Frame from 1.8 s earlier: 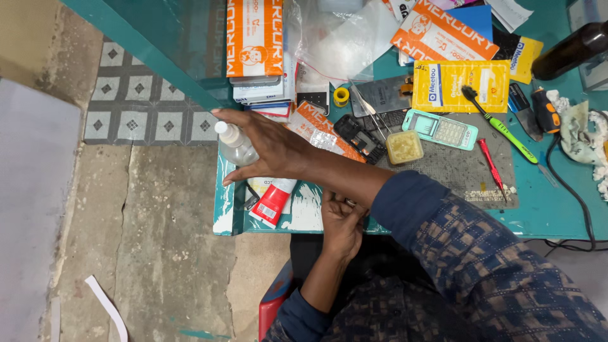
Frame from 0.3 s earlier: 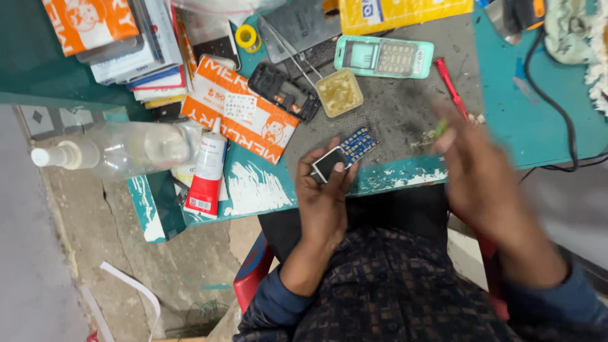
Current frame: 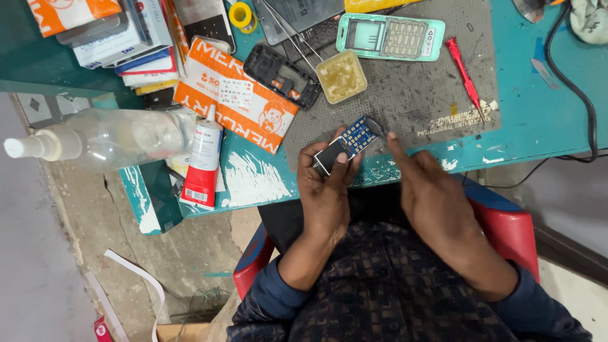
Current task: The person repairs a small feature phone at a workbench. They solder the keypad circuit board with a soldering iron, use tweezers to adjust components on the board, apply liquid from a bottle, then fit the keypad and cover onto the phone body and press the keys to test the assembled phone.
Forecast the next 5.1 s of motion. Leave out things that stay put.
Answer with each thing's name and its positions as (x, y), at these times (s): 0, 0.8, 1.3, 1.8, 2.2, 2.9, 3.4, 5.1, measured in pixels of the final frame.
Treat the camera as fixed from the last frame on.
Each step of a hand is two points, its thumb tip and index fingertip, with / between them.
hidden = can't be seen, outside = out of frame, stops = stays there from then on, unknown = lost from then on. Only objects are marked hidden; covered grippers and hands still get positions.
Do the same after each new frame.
blue phone circuit board with screen: (346, 146) (345, 146) (344, 146) (343, 145) (342, 143) (353, 131) (355, 124) (222, 190)
green toothbrush with black head: (399, 154) (370, 167) (386, 153) (375, 164) (368, 159) (381, 140) (385, 146) (379, 125)
left hand: (342, 156)/(328, 146) (343, 156)/(326, 145) (338, 157)/(324, 145) (338, 157)/(323, 145) (339, 155)/(323, 145) (352, 139)/(336, 131) (354, 134)/(339, 124) (226, 204)/(207, 204)
right hand: (398, 187)/(384, 147) (385, 194)/(371, 152) (386, 182)/(375, 140) (398, 193)/(389, 149) (382, 195)/(370, 152) (392, 163)/(380, 126) (405, 166)/(395, 127) unknown

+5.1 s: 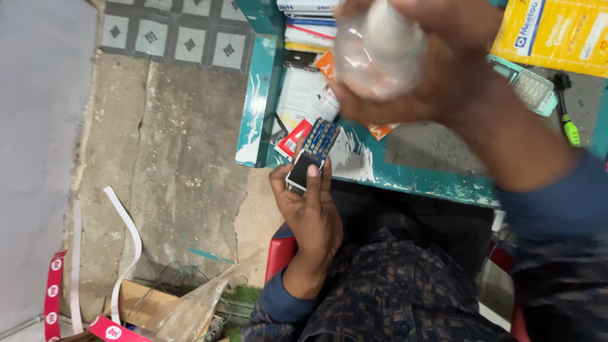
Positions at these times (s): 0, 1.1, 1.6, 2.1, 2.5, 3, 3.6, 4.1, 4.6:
blue phone circuit board with screen: (313, 155) (356, 171) (353, 175) (426, 170) (421, 170) stops
clear plastic spray bottle: hidden (320, 45) (280, 65) stops
green toothbrush with black head: (567, 116) (567, 116) (567, 116) (563, 131) (500, 182) (464, 185) (477, 191) (465, 183) (466, 184)
left hand: (312, 169)/(294, 163) (350, 180)/(337, 171) (349, 183)/(335, 174) (419, 180)/(406, 164) (418, 179)/(404, 166) (416, 178)/(404, 165) (417, 180)/(404, 167) (414, 177)/(401, 163) (414, 177)/(400, 162)

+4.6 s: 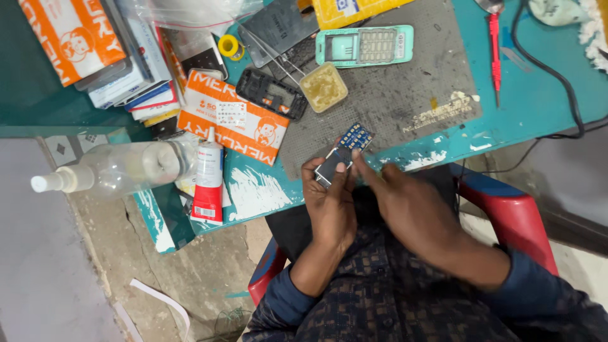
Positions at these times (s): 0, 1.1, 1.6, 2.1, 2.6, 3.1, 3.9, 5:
blue phone circuit board with screen: (343, 154) (373, 133) (376, 137) (379, 135) (381, 132) (379, 135) stops
green toothbrush with black head: (365, 169) (474, 37) stops
yellow-handled soldering iron: hidden (552, 142) (415, 171) (419, 165) (425, 163) (423, 164) (437, 163) (420, 176)
left hand: (341, 166)/(324, 157) (366, 155)/(357, 125) (375, 158)/(345, 127) (382, 153)/(347, 121) (380, 152)/(350, 117) (377, 152)/(347, 119) (374, 160)/(340, 127) (374, 161)/(339, 128)
right hand: (390, 182)/(365, 142) (547, 158)/(561, 141) (417, 179)/(418, 161) (421, 180)/(418, 158) (423, 178)/(425, 157) (423, 175)/(425, 155) (435, 166)/(439, 150) (418, 182)/(421, 166)

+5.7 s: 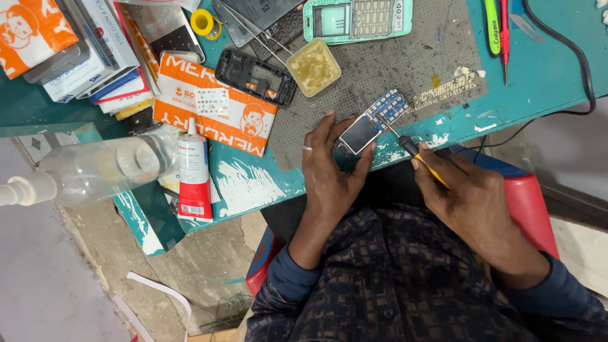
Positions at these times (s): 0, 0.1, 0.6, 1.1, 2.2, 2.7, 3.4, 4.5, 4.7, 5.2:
yellow-handled soldering iron: (419, 158) (419, 157) (422, 155) (430, 149) (434, 144) (420, 157) (420, 158) (439, 150) (459, 145) (458, 133)
left hand: (370, 145)/(331, 113) (370, 145)/(331, 112) (369, 145)/(331, 112) (369, 145)/(331, 112) (370, 145)/(329, 113) (369, 145)/(330, 113) (370, 145)/(329, 113) (369, 145)/(328, 113) (369, 145)/(330, 111) (361, 138)/(344, 71)
right hand: (420, 169)/(423, 148) (419, 169)/(423, 148) (424, 166)/(426, 149) (428, 155)/(434, 139) (431, 152)/(436, 135) (419, 163)/(422, 148) (418, 165)/(422, 147) (436, 156)/(444, 138) (452, 145)/(462, 130) (458, 143)/(457, 126)

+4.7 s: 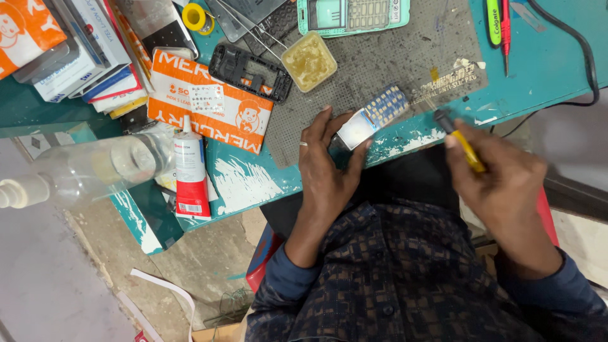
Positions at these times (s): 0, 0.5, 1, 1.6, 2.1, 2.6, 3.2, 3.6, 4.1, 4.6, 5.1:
yellow-handled soldering iron: (459, 139) (458, 126) (450, 125) (452, 118) (448, 115) (447, 145) (444, 137) (437, 143) (443, 135) (436, 124) (430, 133)
left hand: (367, 140)/(327, 106) (359, 133)/(340, 65) (359, 133)/(335, 68) (361, 133)/(333, 67) (360, 133)/(334, 67) (370, 136)/(328, 100) stops
right hand: (452, 139)/(461, 123) (458, 137)/(457, 119) (449, 140)/(444, 125) (457, 132)/(453, 121) (452, 129)/(444, 115) (443, 151)/(445, 129) (442, 146)/(441, 126) (436, 152)/(433, 134) (440, 143)/(441, 124) (435, 140)/(432, 117) (432, 147)/(428, 123)

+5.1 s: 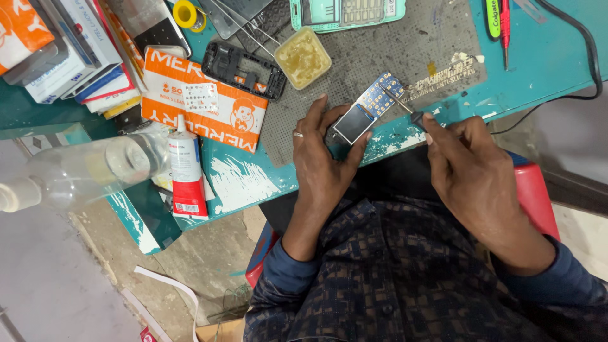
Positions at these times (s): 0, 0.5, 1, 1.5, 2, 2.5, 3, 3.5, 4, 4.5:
blue phone circuit board with screen: (369, 108) (368, 107) (368, 109) (384, 86) (378, 100) (369, 108) (370, 109) (375, 102) stops
yellow-handled soldering iron: (428, 129) (415, 139) (436, 119) (490, 118) (490, 119) (433, 132) (425, 130) (431, 114) (434, 109) (431, 112)
left hand: (367, 134)/(321, 97) (367, 133)/(321, 97) (367, 133)/(321, 97) (413, 145)/(394, 88) (390, 137)/(366, 90) (374, 129)/(342, 85) (374, 131)/(341, 89) (380, 123)/(346, 77) (383, 120)/(348, 72) (383, 120)/(347, 72)
right hand: (430, 144)/(426, 119) (416, 155)/(410, 128) (435, 133)/(432, 109) (485, 119)/(490, 97) (488, 123)/(491, 105) (434, 137)/(430, 116) (429, 145)/(421, 117) (431, 133)/(424, 105) (435, 128)/(429, 100) (431, 129)/(426, 104)

